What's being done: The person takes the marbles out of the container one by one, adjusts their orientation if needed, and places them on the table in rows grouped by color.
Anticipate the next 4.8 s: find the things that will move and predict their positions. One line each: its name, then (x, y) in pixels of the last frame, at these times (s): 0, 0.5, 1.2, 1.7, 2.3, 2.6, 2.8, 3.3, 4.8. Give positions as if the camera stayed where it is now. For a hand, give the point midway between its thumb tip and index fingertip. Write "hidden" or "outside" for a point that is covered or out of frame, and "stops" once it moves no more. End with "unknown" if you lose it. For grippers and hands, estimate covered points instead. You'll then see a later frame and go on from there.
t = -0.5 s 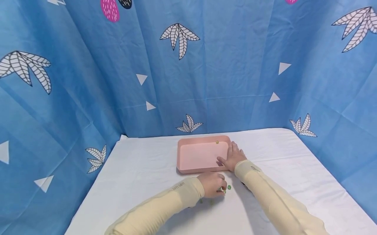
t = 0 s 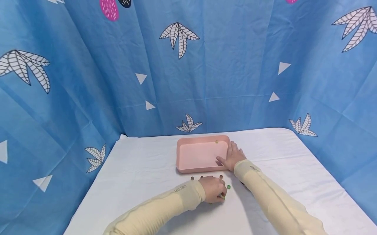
left hand: (221, 202) (221, 205) (223, 187) (215, 158) (215, 146) (214, 145) (214, 144) (216, 147) (216, 148)

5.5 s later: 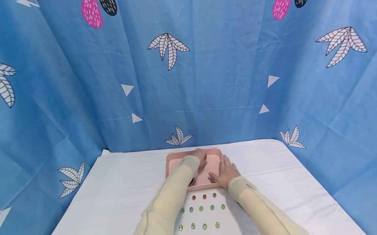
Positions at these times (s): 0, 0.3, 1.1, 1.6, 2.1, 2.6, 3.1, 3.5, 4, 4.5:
yellow-green glass marble: hidden hidden hidden (201, 157) (201, 161) (210, 176) (223, 198) (226, 209) (231, 219) hidden
left hand: (204, 163) (203, 162) (203, 162) (204, 161) (205, 164) (214, 179) (222, 203) (225, 215) (230, 224) unknown

